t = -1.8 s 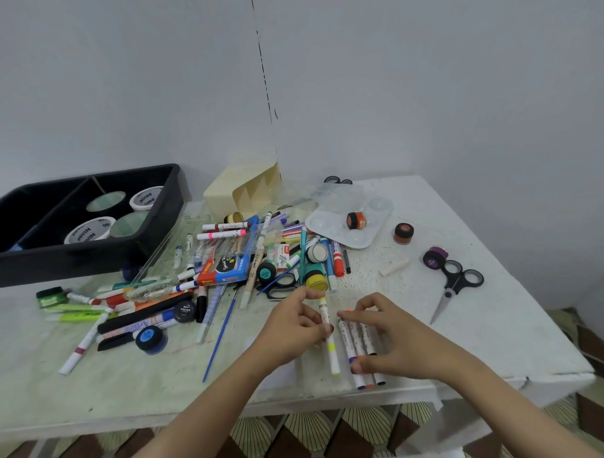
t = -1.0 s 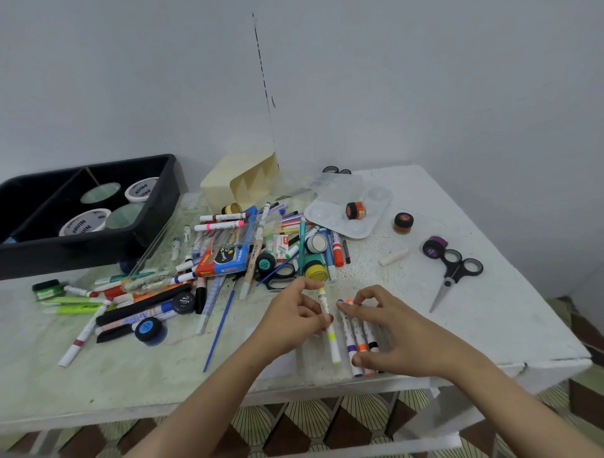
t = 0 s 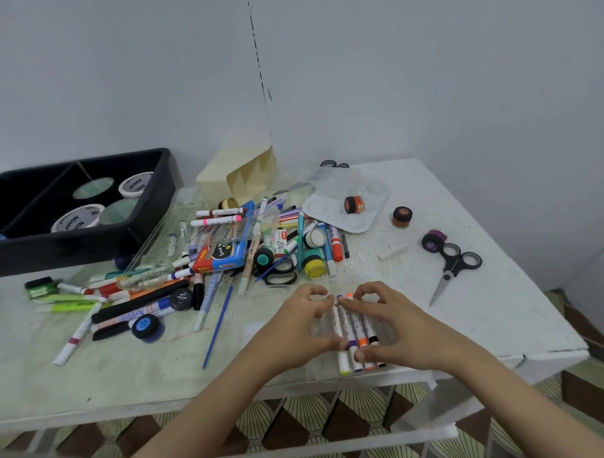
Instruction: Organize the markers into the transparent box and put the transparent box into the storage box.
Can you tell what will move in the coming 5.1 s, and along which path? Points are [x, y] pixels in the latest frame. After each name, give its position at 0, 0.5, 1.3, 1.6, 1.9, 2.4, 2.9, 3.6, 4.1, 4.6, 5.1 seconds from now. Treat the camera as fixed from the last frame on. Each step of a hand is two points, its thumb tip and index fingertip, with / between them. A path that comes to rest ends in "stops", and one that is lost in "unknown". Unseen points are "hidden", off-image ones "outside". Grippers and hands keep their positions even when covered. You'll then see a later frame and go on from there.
white marker with pink band: [216, 221] [216, 221] [216, 221] [216, 221] [216, 221] [216, 216] [219, 219] [240, 239] [268, 309] [291, 325] [290, 322]
white marker with brown band: [220, 212] [220, 212] [220, 212] [220, 212] [220, 212] [220, 212] [228, 203] [311, 284] [322, 319] [331, 337] [329, 342]
left hand: [353, 339]/[341, 285] [357, 341]/[346, 288] [352, 354]/[338, 281] [353, 366]/[337, 284] [352, 366]/[334, 290] [205, 221]/[210, 208] [210, 223]/[218, 220] [240, 244]/[245, 202] [272, 309]/[274, 269] [294, 325]/[291, 285] [294, 323]/[288, 286]
right hand: [350, 355]/[335, 296] [349, 355]/[334, 296] [355, 348]/[336, 288] [364, 354]/[341, 295] [365, 363]/[338, 295] [269, 203]/[268, 202] [237, 200]/[239, 202] [306, 250]/[308, 246] [313, 284]/[312, 279] [318, 302]/[319, 297] [316, 335]/[305, 294]

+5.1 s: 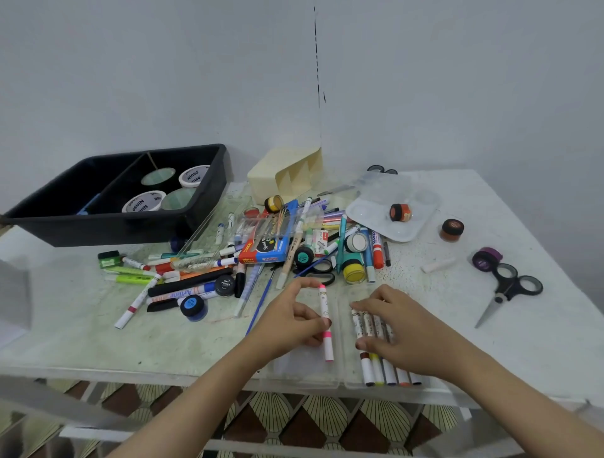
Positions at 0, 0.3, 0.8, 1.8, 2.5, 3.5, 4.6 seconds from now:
white marker with pink band: [326, 321] [340, 330] [340, 339] [350, 348] [349, 349] [345, 338] [353, 341]
left hand: [329, 323]/[326, 286] [346, 331]/[340, 293] [357, 331]/[354, 297] [365, 351]/[358, 288] [363, 361]/[355, 299] [356, 355]/[349, 281] [300, 187]/[304, 185]
right hand: [350, 338]/[342, 296] [350, 338]/[345, 299] [363, 332]/[345, 296] [361, 332]/[343, 296] [359, 330]/[342, 294] [357, 345]/[336, 284] [329, 244]/[322, 236]

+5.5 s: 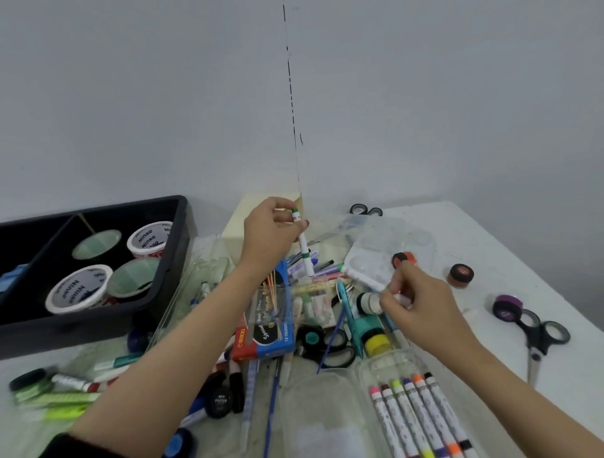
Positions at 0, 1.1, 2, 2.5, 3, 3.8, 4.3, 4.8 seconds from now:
white marker with dark green band: [302, 242] [323, 442] [324, 441] [343, 455] [354, 456] [353, 455] [354, 457] [351, 452]
white marker with light green band: [377, 286] [371, 452] outside outside outside outside stops
left hand: [306, 220]/[295, 206] [325, 406]/[315, 386] [325, 405]/[313, 386] [350, 413]/[333, 383] [359, 455]/[341, 381] outside/[341, 385] outside/[343, 392] [173, 452]/[189, 432]
right hand: [384, 294]/[394, 296] [365, 457]/[342, 391] outside/[338, 391] outside/[339, 391] outside/[339, 391] outside/[340, 392] outside/[339, 394] outside/[338, 405]

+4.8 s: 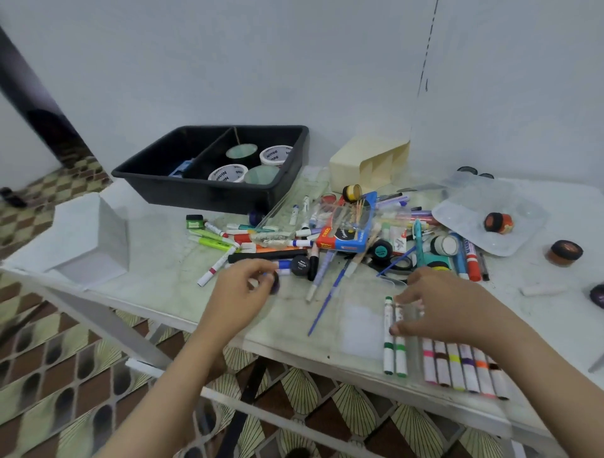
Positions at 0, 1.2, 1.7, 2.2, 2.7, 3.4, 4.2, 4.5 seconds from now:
white marker with maroon band: [215, 267] [175, 245] [202, 229] [307, 264] [346, 308] [346, 312] [351, 313] [365, 332]
white marker with red band: [219, 231] [210, 224] [247, 212] [383, 301] [389, 332] [377, 334] stops
left hand: [269, 275]/[281, 268] [179, 246]/[175, 221] [205, 233]/[201, 202] [312, 269]/[310, 226] [354, 315]/[353, 269] [357, 319]/[356, 272] [362, 320]/[359, 275] [374, 341]/[372, 292]
right hand: [382, 325]/[389, 301] [217, 223]/[224, 222] [263, 199]/[264, 191] [385, 267]/[386, 263] [389, 296]/[390, 288] [366, 328]/[372, 280] [367, 346]/[371, 284] [375, 354]/[375, 288]

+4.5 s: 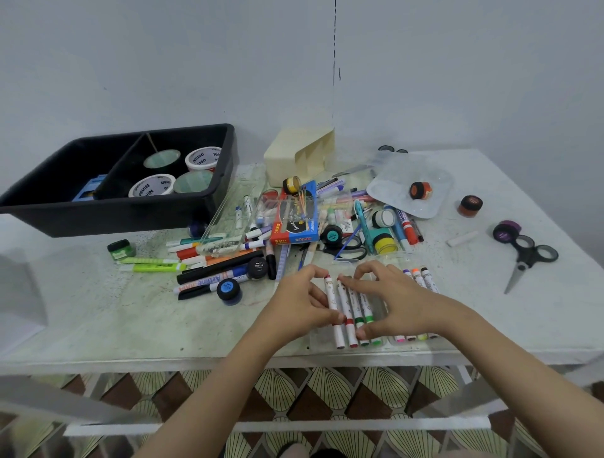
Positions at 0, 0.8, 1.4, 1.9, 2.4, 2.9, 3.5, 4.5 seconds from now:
clear plastic lid: [232, 214] [232, 214] [232, 214] [232, 214] [232, 214] [232, 214] [220, 224] [149, 268]
left hand: [345, 319]/[333, 274] [352, 330]/[341, 271] [348, 337]/[338, 266] [346, 331]/[340, 266] [326, 303]/[325, 265] [240, 242]/[217, 217] [220, 250]/[216, 237] [123, 317]/[125, 281]
right hand: [348, 330]/[334, 270] [349, 332]/[334, 271] [349, 332]/[334, 269] [348, 332]/[334, 269] [349, 332]/[337, 269] [296, 256]/[300, 221] [274, 234]/[276, 204] [278, 236]/[288, 204]

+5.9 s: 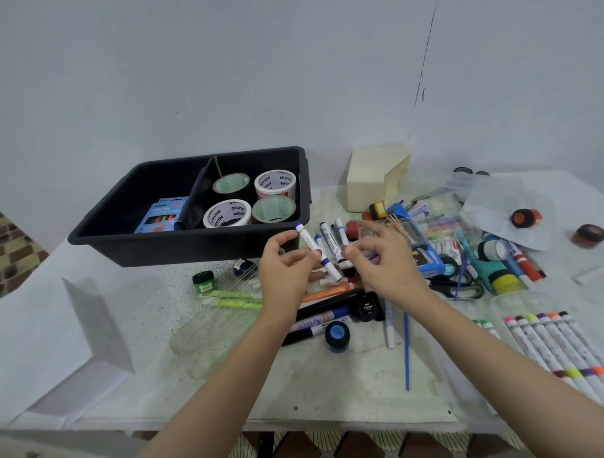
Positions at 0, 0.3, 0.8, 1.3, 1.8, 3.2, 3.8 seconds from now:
white marker with dark blue band: [318, 252] [308, 256] [304, 260] [360, 275] [376, 294] [420, 358] [430, 371]
white marker with light blue band: [342, 233] [343, 236] [353, 206] [454, 310] [477, 368] [476, 375] [484, 381]
left hand: [318, 252]/[299, 234] [307, 255]/[293, 228] [307, 260]/[294, 234] [370, 279]/[366, 236] [393, 300]/[389, 254] [460, 366]/[440, 317] [474, 382]/[456, 325]
right hand: [340, 247]/[338, 254] [338, 231]/[355, 230] [363, 208]/[367, 208] [456, 286]/[462, 267] [463, 338]/[453, 316] [482, 414]/[442, 326] [504, 418]/[448, 327]

